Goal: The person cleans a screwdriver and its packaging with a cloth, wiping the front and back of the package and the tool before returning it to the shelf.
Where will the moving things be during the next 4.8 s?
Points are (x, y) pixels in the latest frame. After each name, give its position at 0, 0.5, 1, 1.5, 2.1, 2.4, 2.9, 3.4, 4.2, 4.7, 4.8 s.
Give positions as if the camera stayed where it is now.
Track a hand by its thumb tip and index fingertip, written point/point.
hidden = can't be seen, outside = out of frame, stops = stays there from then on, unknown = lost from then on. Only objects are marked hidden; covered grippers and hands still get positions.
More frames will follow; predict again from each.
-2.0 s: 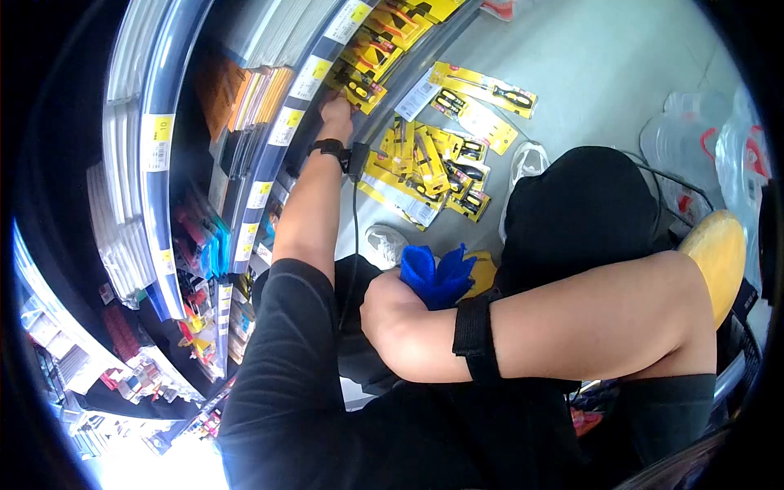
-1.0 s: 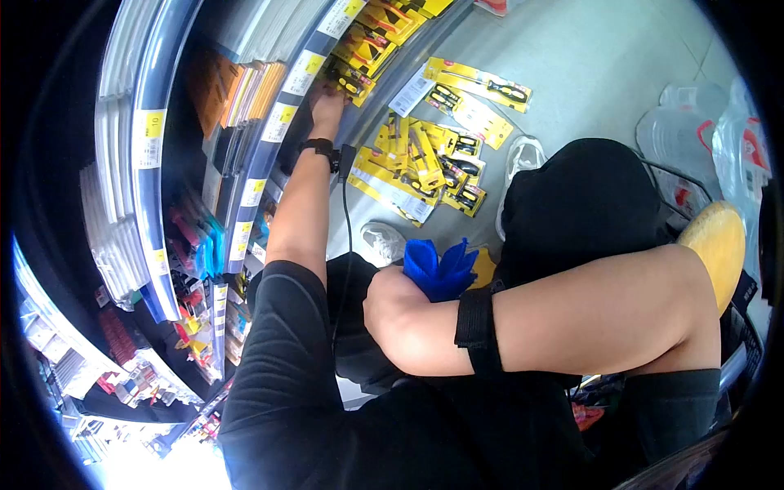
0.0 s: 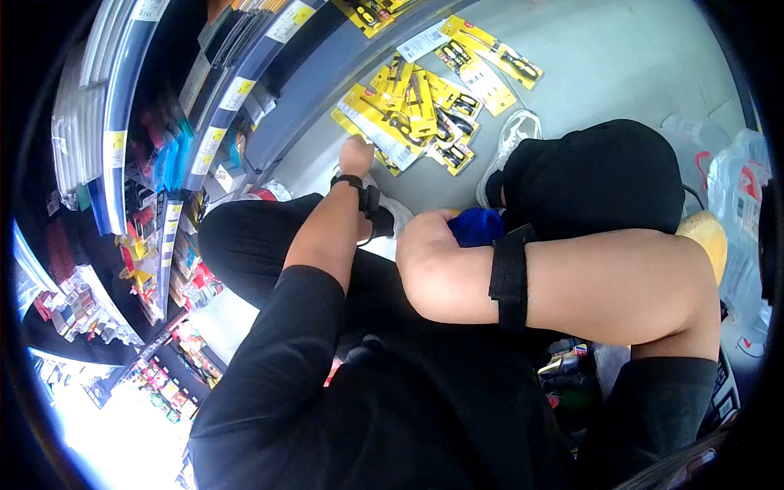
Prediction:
blue cloth: (475, 227) (472, 229) (470, 227) (382, 272) (335, 55) (216, 52) (299, 12) (252, 116) (243, 126) (263, 44) (259, 47)
screwdriver in yellow card package: (448, 96) (448, 96) (462, 103) (402, 46) (324, 58) (299, 55) (293, 82) (266, 126) (222, 126) (215, 130) (215, 119)
left hand: (369, 146)/(365, 148) (466, 144)/(472, 128) (479, 132)/(494, 119) (306, 28)/(306, 3) (243, 176)/(296, 84) (224, 126)/(271, 81) (237, 130)/(281, 78) (296, 133)/(299, 104) (167, 141)/(221, 94) (121, 178)/(181, 76) (123, 165)/(178, 76)
right hand: (431, 277)/(425, 254) (437, 281)/(425, 263) (428, 283)/(425, 262) (395, 276)/(402, 265) (292, 38)/(316, 10) (237, 102)/(211, 55) outside (278, 119)/(226, 75) (243, 138)/(234, 77) (260, 45)/outside (278, 56)/(233, 10)

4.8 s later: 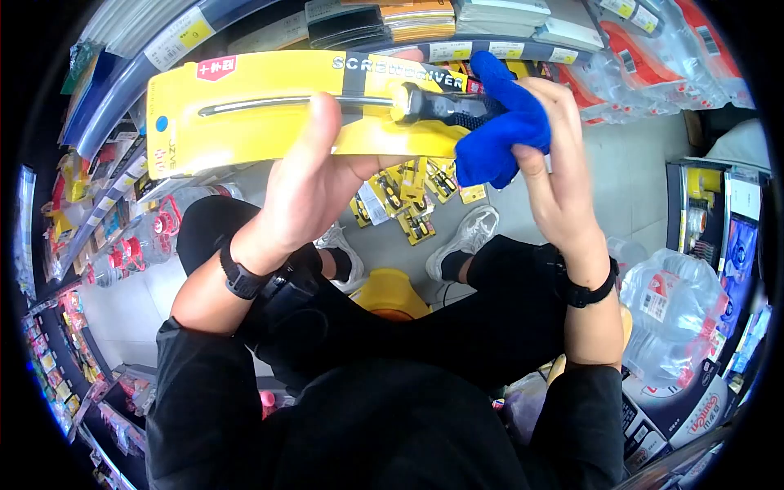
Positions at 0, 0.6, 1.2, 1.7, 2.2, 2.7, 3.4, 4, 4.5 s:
blue cloth: (502, 126) (445, 160) (469, 142) (519, 148) (506, 141) (461, 178) (512, 144) (517, 133) (502, 177)
screwdriver in yellow card package: (328, 108) (336, 155) (327, 123) (343, 96) (314, 94) (390, 156) (367, 118) (353, 88) (334, 129)
left hand: (308, 82)/(390, 53) (394, 153)/(424, 145) (323, 106)/(387, 84) (278, 77)/(373, 55) (299, 89)/(339, 35) (375, 167)/(395, 110) (385, 130)/(428, 85) (356, 104)/(399, 64) (394, 159)/(413, 115)
right hand: (505, 142)/(513, 85) (457, 185)/(452, 126) (472, 166)/(487, 101) (519, 150)/(531, 110) (531, 131)/(487, 106) (474, 134)/(458, 123) (535, 114)/(524, 97) (545, 123)/(523, 87) (510, 148)/(484, 128)

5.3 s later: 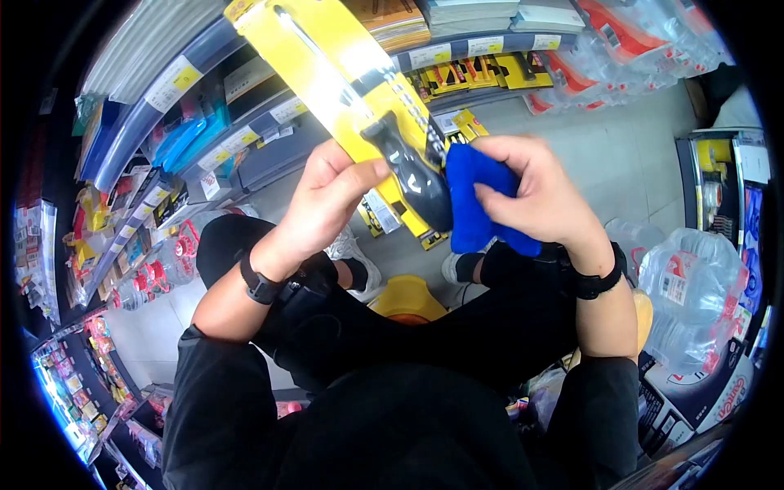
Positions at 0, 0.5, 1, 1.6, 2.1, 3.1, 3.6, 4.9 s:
blue cloth: (481, 200) (472, 197) (478, 155) (453, 161) (513, 113) (429, 211) (504, 140) (483, 156)
screwdriver in yellow card package: (355, 104) (401, 124) (427, 135) (425, 130) (452, 171) (447, 216) (437, 195) (395, 115)
left hand: (379, 166)/(406, 146) (411, 205)/(425, 197) (419, 207)/(440, 190) (450, 221)/(440, 164) (446, 264)/(451, 208) (425, 260)/(422, 242) (414, 262)/(443, 230) (388, 180)/(410, 128)
right hand: (469, 189)/(466, 179) (459, 182)/(454, 170) (474, 140)/(451, 120) (443, 153)/(434, 124) (522, 84)/(502, 81) (465, 205)/(432, 181) (523, 136)/(502, 109) (514, 166)/(472, 129)

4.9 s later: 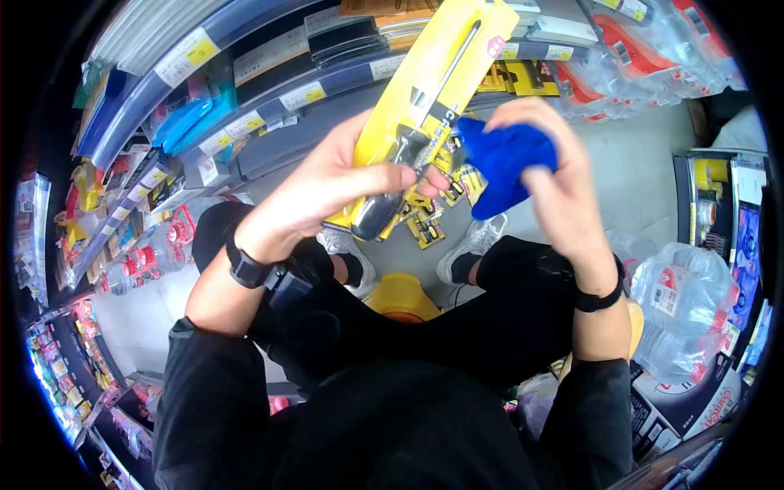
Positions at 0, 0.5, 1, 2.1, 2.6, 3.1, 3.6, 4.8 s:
blue cloth: (505, 159) (475, 180) (567, 114) (637, 107) (462, 126) (373, 268) (534, 163) (451, 105)
screwdriver in yellow card package: (423, 110) (450, 117) (451, 118) (500, 172) (434, 151) (404, 121) (411, 144) (414, 166)
left hand: (413, 175)/(433, 125) (429, 202)/(440, 134) (448, 190)/(453, 147) (469, 237)/(493, 189) (381, 113)/(450, 148) (382, 104)/(432, 117) (388, 115)/(426, 129) (393, 146)/(432, 151)
right hand: (533, 171)/(496, 132) (498, 194)/(458, 144) (560, 112)/(561, 78) (647, 82)/(653, 70) (467, 145)/(465, 109) (391, 287)/(371, 260) (528, 135)/(517, 122) (458, 111)/(463, 78)

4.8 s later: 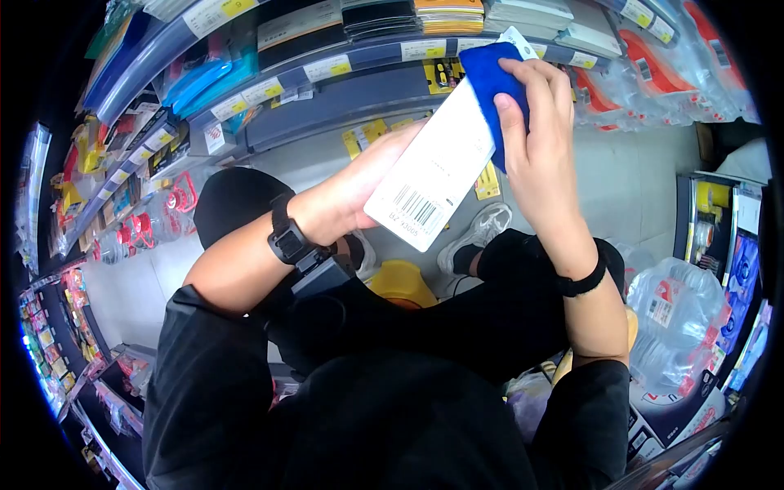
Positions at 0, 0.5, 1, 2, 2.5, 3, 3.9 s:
blue cloth: (494, 92) (392, 172) (499, 103) (438, 152) (572, 89) (657, 110) (592, 129)
screwdriver in yellow card package: (447, 147) (455, 115) (456, 149) (470, 120) (496, 159) (491, 132) (480, 108)
left hand: (429, 124)/(465, 135) (434, 132)/(457, 123) (443, 132)/(459, 128) (435, 121)/(466, 136) (470, 218)/(482, 163) (455, 179)/(461, 154) (478, 135)/(490, 100)
right hand: (500, 98)/(508, 68) (409, 215)/(402, 180) (491, 124)/(507, 92) (450, 177)/(453, 148) (573, 98)/(587, 83) (656, 98)/(664, 94) (634, 96)/(599, 79)

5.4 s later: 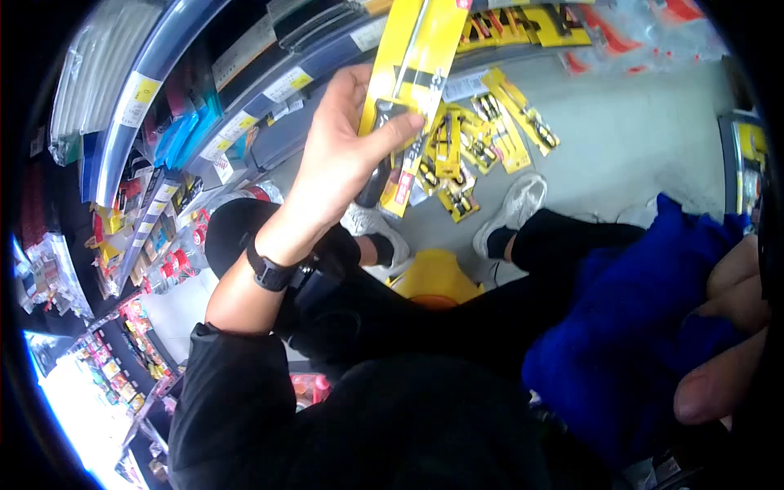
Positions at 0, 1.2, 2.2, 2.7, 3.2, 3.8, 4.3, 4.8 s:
blue cloth: (625, 331) (612, 247) (468, 231) (454, 226) (451, 221) (450, 218) (454, 217) (460, 215)
screwdriver in yellow card package: (410, 86) (437, 101) (389, 67) (384, 56) (385, 57) (391, 60) stops
left hand: (418, 120)/(399, 78) (455, 156)/(424, 110) (398, 59)/(391, 63) (383, 38)/(380, 37) (389, 44)/(375, 48) (392, 42)/(388, 46) stops
right hand: (652, 435)/(642, 402) (750, 184)/(660, 135) (433, 292)/(427, 286) (425, 293)/(409, 285) (423, 283)/(405, 277) (419, 277)/(403, 272) (424, 277)/(408, 270) (429, 276)/(415, 270)

